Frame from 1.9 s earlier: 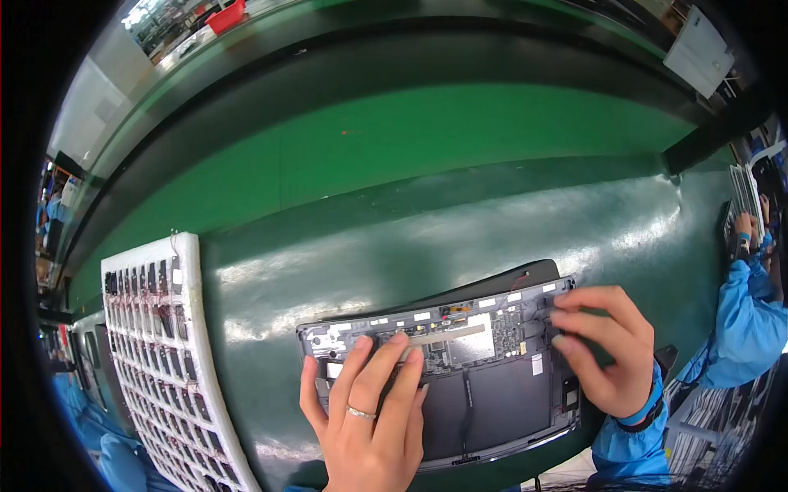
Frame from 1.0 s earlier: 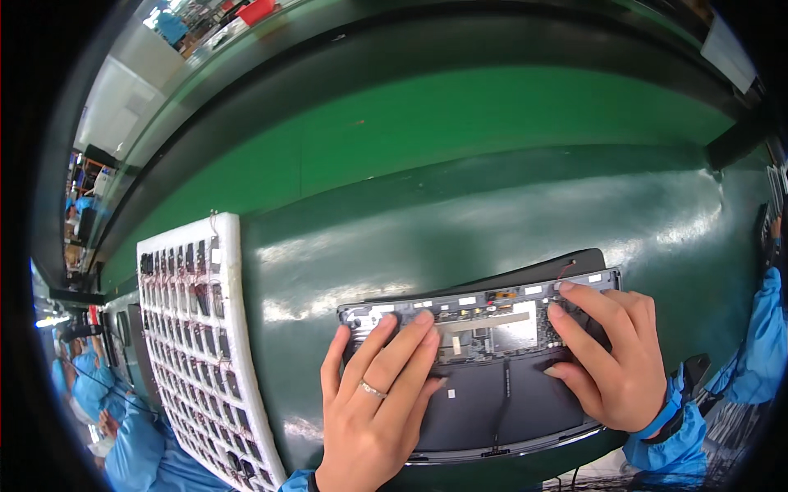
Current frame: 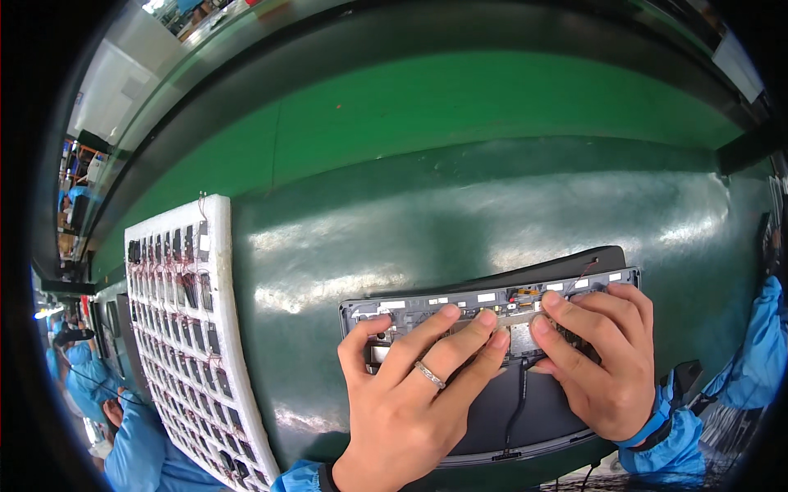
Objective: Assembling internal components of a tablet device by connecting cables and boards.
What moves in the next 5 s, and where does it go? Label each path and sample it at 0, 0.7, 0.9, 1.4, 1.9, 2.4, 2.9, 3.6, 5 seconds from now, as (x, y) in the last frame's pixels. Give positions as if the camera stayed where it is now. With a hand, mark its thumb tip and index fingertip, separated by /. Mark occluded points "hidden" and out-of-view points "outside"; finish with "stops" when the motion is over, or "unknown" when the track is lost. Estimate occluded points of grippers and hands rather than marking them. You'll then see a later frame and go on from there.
left hand: (493, 366)/(512, 330) (482, 373)/(482, 315) (488, 383)/(494, 322) (495, 373)/(506, 331) (500, 332)/(514, 308) (464, 386)/(468, 336) (469, 382)/(426, 308) (462, 380)/(450, 332) (459, 337)/(446, 295)
right hand: (545, 371)/(542, 323) (555, 368)/(564, 304) (546, 369)/(552, 310) (548, 364)/(547, 314) (561, 356)/(568, 305) (572, 351)/(584, 294) (559, 375)/(571, 315) (557, 381)/(566, 321) (558, 384)/(572, 310)

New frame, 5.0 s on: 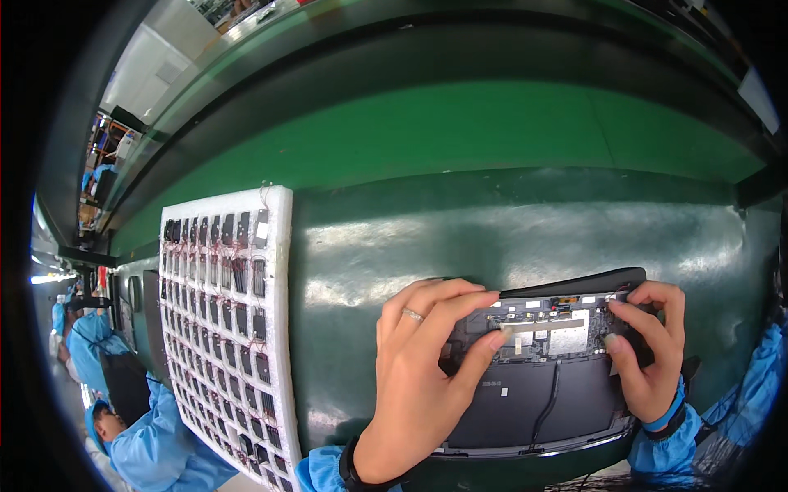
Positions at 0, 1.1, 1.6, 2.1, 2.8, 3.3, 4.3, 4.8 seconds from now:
left hand: (493, 340)/(488, 300) (492, 351)/(475, 304) (494, 355)/(493, 311) (502, 377)/(515, 336) (526, 377)/(554, 348) (522, 384)/(556, 353) (518, 381)/(546, 346) (538, 391)/(570, 351)
right hand: (576, 388)/(594, 320) (591, 351)/(612, 274) (588, 349)/(609, 271) (589, 352)/(610, 278) stops

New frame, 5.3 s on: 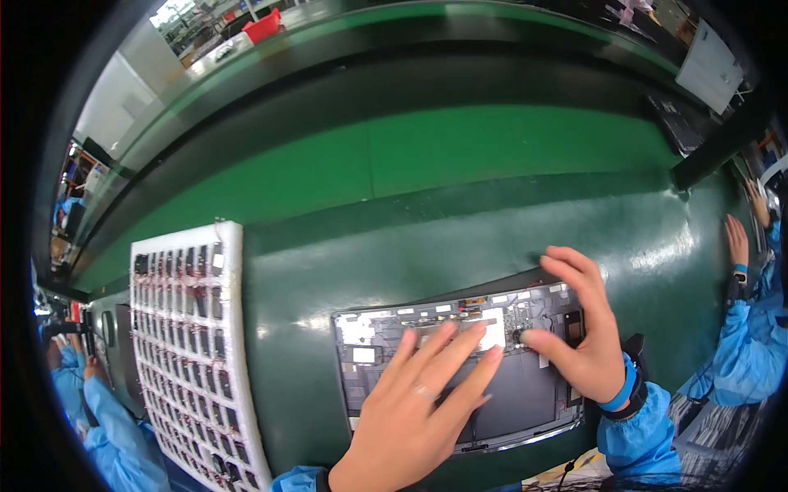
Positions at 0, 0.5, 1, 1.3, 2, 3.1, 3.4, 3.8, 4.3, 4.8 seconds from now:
open tablet chassis with battery and circuit board: (465, 371) (472, 344) (459, 367) (471, 407) (478, 435) (448, 394) (440, 404) (435, 404) (441, 410) (432, 418)
black foam pad: (512, 283) (532, 290) (555, 297) (569, 302) (636, 329) (507, 299) (493, 307) (454, 319) (446, 327) (443, 339)
left hand: (479, 396)/(492, 350) (405, 406)/(355, 364) (359, 416)/(328, 370) (342, 446)/(299, 386) (323, 456)/(271, 383) (393, 389)/(363, 333) (391, 392)/(361, 339) (390, 386)/(357, 342) (401, 398)/(364, 352) (414, 419)/(361, 364)
right hand: (537, 319)/(552, 259) (567, 281)/(572, 241) (574, 287)/(582, 229) (596, 358)/(582, 323) (598, 430)/(645, 336) (517, 355)/(536, 295) (512, 367)/(543, 278) (492, 371)/(480, 330) (480, 390)/(468, 339) (483, 395)/(482, 309)

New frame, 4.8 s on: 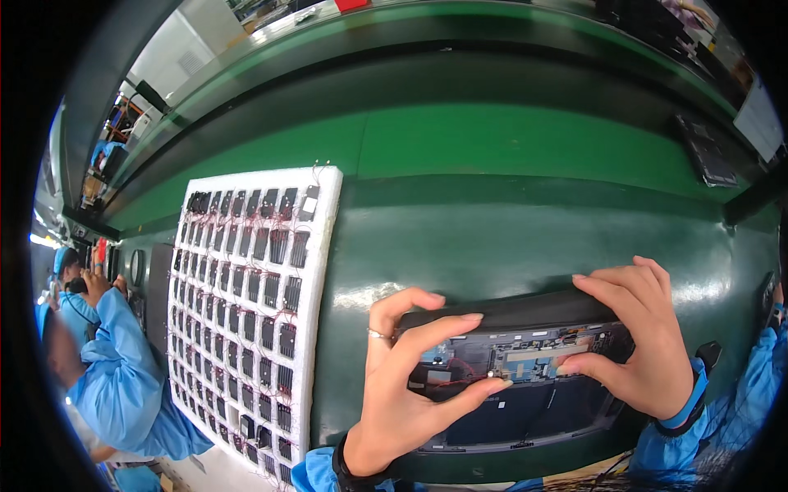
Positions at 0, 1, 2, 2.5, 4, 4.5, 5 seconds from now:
black foam pad: (548, 307) (569, 298) stops
left hand: (496, 389)/(470, 323) (489, 352)/(463, 294) (499, 363)/(492, 304) (514, 379)/(522, 341) (503, 381)/(529, 349) (521, 390)/(547, 352) (524, 383)/(545, 357)
right hand: (565, 370)/(583, 284) (556, 353)/(565, 284) (554, 349)/(564, 288) (572, 364)/(574, 312) (571, 376)/(576, 331) (586, 352)/(594, 286) (590, 358)/(593, 291)

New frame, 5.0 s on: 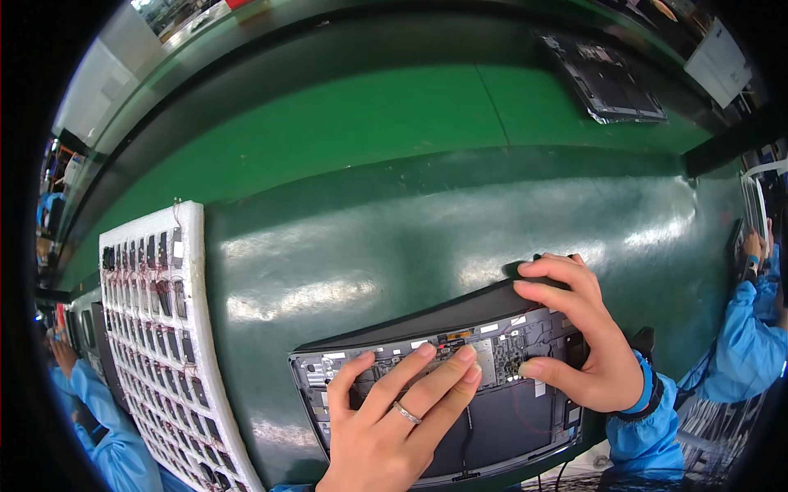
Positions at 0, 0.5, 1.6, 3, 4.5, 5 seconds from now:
open tablet chassis with battery and circuit board: (443, 400) (443, 401) (409, 423) (413, 419) hidden hidden
left hand: (447, 407)/(466, 377) (455, 414)/(477, 381) (405, 419)/(384, 358) (425, 404)/(398, 373) (365, 384)/(336, 328) outside/(144, 490)
right hand: (525, 370)/(515, 294) (525, 374)/(521, 301) (528, 365)/(529, 301) (513, 394)/(516, 343) unknown

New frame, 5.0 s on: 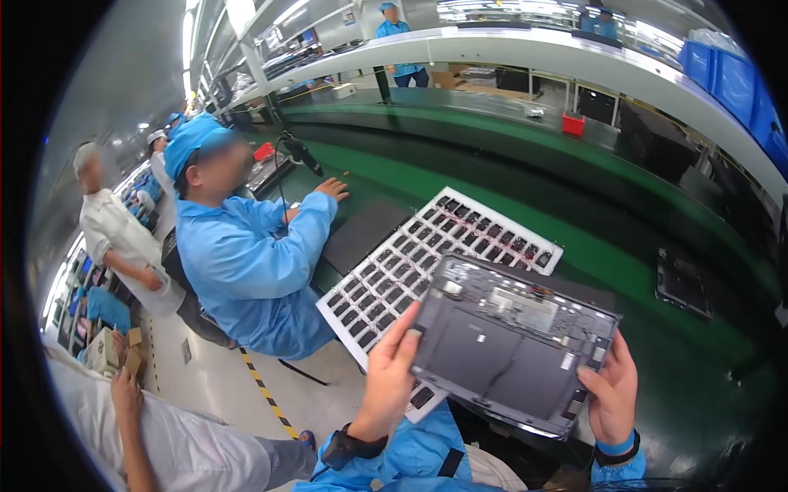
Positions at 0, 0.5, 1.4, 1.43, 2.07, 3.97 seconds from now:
open tablet chassis with battery and circuit board: (512, 344) (493, 355) (251, 235) stops
black foam pad: (581, 293) (563, 291) (274, 129) (274, 129) (274, 129) hidden
left hand: (415, 335)/(416, 306) (387, 350)/(387, 321) (266, 280)/(286, 265) (264, 276)/(283, 263) (268, 262)/(276, 251) (340, 348)/(351, 311)
right hand: (582, 373)/(605, 319) (568, 370)/(582, 319) (578, 354)/(582, 334) (579, 355)/(582, 337) (579, 349)/(579, 340) (627, 329)/(626, 323)

